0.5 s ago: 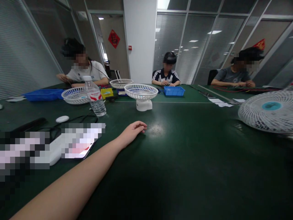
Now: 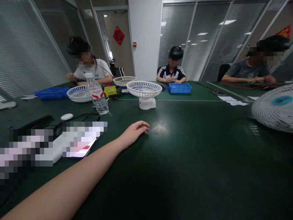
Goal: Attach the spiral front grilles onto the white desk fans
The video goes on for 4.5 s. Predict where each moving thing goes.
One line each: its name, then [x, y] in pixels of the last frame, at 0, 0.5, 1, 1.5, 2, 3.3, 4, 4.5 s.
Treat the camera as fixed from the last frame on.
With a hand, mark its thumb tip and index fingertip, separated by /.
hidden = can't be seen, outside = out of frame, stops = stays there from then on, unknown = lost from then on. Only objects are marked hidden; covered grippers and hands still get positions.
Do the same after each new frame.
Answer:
white spiral front grille with teal center: hidden hidden [247, 116] [158, 163] stops
white desk fan body with rear guard: hidden [282, 111] [282, 111] [282, 111] [282, 111] [282, 111] [259, 109] [258, 108]
left hand: [148, 128]/[150, 127] [147, 128]/[150, 128] [140, 121]/[142, 120] [133, 115]/[138, 113] [143, 123]/[145, 122] stops

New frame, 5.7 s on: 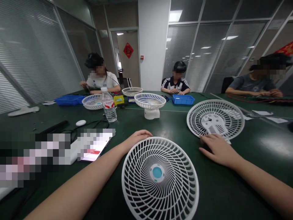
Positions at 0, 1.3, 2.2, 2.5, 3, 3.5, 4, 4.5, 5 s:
white spiral front grille with teal center: [159, 178] [159, 175] [171, 177] [175, 175] [177, 162] [178, 127] [176, 129] [179, 137] [175, 129]
white desk fan body with rear guard: [215, 121] [193, 120] [179, 125] [179, 124] [179, 125] [180, 121] [186, 116] [180, 117] [180, 124]
left hand: [150, 137]/[152, 136] [150, 143]/[149, 142] [152, 150]/[152, 143] [152, 153]/[153, 144] [153, 151]/[154, 143] [155, 137]/[156, 134] [154, 134]/[153, 132] [156, 142]/[154, 129] [154, 134]/[150, 125]
right hand: [200, 149]/[202, 144] [205, 133]/[206, 125] [196, 144]/[204, 126] [195, 151]/[193, 137] [195, 152]/[194, 141] [195, 150]/[203, 127] [196, 149]/[199, 131] [197, 148]/[192, 138] [195, 148]/[204, 126]

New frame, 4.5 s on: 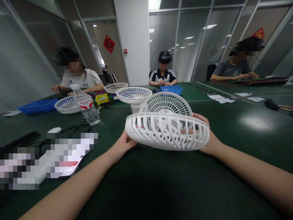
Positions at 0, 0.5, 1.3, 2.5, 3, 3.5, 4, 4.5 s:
white spiral front grille with teal center: [167, 131] [162, 122] [164, 119] stops
white desk fan body with rear guard: [166, 109] [167, 116] stops
left hand: [141, 140]/[140, 125] [140, 132]/[135, 123] [140, 135]/[138, 119] [141, 136]/[139, 124] [138, 140]/[142, 134] stops
right hand: [187, 139]/[181, 130] [185, 139]/[192, 114] [185, 137]/[190, 115] [188, 136]/[194, 112] [184, 134]/[180, 122] [184, 137]/[180, 124] stops

